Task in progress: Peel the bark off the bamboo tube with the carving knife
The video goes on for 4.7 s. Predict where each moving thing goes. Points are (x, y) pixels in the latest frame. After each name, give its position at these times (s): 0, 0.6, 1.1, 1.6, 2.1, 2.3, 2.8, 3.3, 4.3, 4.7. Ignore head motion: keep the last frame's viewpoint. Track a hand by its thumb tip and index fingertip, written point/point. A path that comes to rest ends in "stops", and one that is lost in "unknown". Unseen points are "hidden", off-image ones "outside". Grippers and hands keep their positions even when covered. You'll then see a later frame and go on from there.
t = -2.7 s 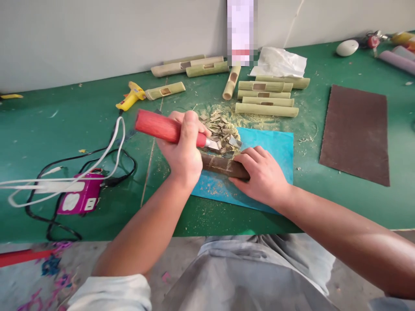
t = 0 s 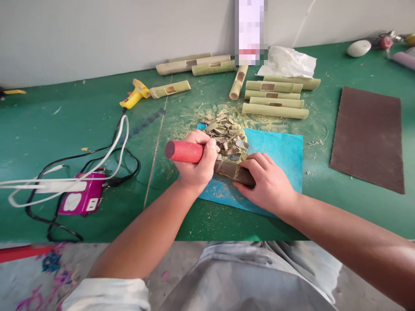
red-handled carving knife: (195, 154) (192, 154) (194, 146) (193, 150) (197, 153) (200, 153) (199, 153) (189, 146) (192, 153) (188, 148)
left hand: (214, 141)/(213, 150) (213, 141)/(212, 151) (219, 145)/(213, 158) (212, 139)/(212, 150) (220, 142)/(216, 150) (227, 144)/(220, 150) (218, 142)/(211, 158) (206, 136)/(211, 150) (214, 142)/(214, 150) (208, 137)/(210, 147)

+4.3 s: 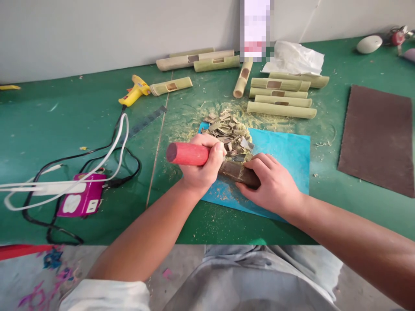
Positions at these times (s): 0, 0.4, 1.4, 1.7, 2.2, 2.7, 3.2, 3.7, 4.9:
red-handled carving knife: (197, 155) (193, 150) (192, 145) (203, 153) (205, 153) (206, 154) (199, 152) (206, 159) (202, 150)
left hand: (221, 144)/(220, 152) (215, 138)/(215, 149) (217, 137)/(215, 152) (230, 143)/(224, 154) (227, 142)/(225, 153) (230, 144)/(226, 154) (223, 142)/(220, 154) (230, 147)/(225, 158) (230, 141)/(226, 151)

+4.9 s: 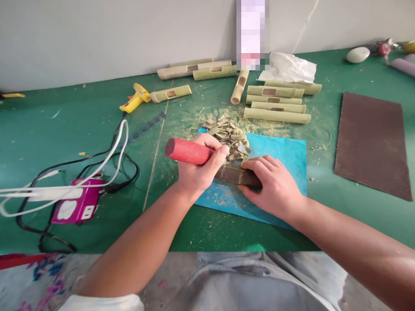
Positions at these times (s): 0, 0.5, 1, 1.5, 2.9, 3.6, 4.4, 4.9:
red-handled carving knife: (198, 155) (213, 160) (216, 163) (210, 177) (211, 177) (210, 173) (210, 177) (214, 176)
left hand: (225, 146)/(222, 155) (235, 167)/(237, 163) (238, 175)/(241, 168) (236, 179)/(238, 178) (237, 189)/(233, 175) (216, 187)/(218, 173) (214, 183)/(234, 178) (214, 182)/(235, 178)
right hand: (244, 183)/(241, 170) (253, 178)/(246, 167) (249, 180)/(245, 167) (242, 181)/(243, 168) (245, 182)/(242, 169) stops

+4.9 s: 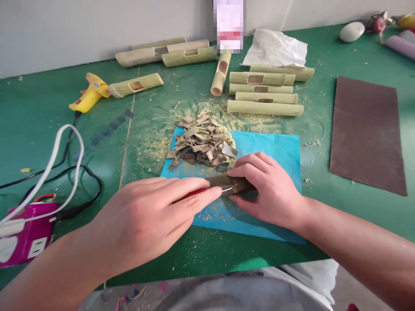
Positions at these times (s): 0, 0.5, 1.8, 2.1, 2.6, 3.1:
red-handled carving knife: (191, 194) hidden (172, 203) (163, 206) (187, 201) (179, 208)

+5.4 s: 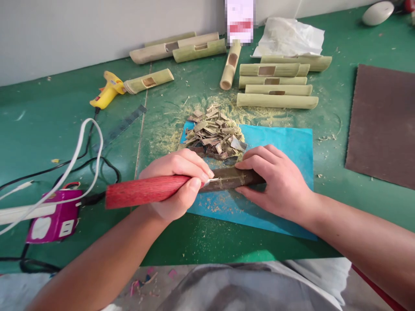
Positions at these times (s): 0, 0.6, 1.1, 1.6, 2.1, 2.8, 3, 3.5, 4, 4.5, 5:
red-handled carving knife: (162, 187) (165, 190) (167, 191) (170, 196) (169, 201) (165, 194) (166, 194) (161, 190) (164, 188) (160, 188) (170, 189)
left hand: (205, 179)/(208, 184) (207, 181)/(209, 184) (206, 180)/(211, 183) (211, 182)/(216, 186) (212, 185)/(217, 189) (206, 185)/(209, 186) (208, 185)/(213, 187) (202, 179)/(208, 184) (204, 178)/(209, 181) (201, 177)/(205, 183) unknown

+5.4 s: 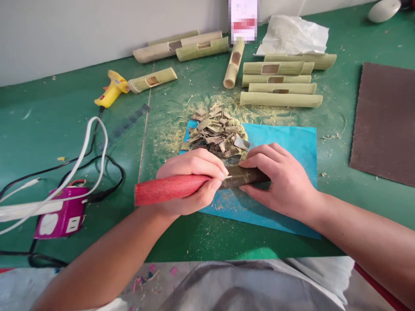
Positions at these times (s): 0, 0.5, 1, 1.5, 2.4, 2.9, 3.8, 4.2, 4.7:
red-handled carving knife: (183, 187) (196, 184) (202, 185) (201, 185) (173, 196) (199, 188) (181, 189) (200, 190) (202, 194)
dark bark-covered bamboo tube: (235, 176) (239, 177) (242, 177) (241, 177) (233, 176) (241, 177) (236, 177) (242, 177) (245, 175)
left hand: (223, 179)/(226, 184) (229, 195)/(234, 179) (231, 195)/(239, 178) (232, 187)/(236, 180) (215, 182)/(216, 187) (238, 191)/(236, 183) (228, 188)/(226, 186) (242, 198)/(240, 183) (237, 191)/(242, 189)

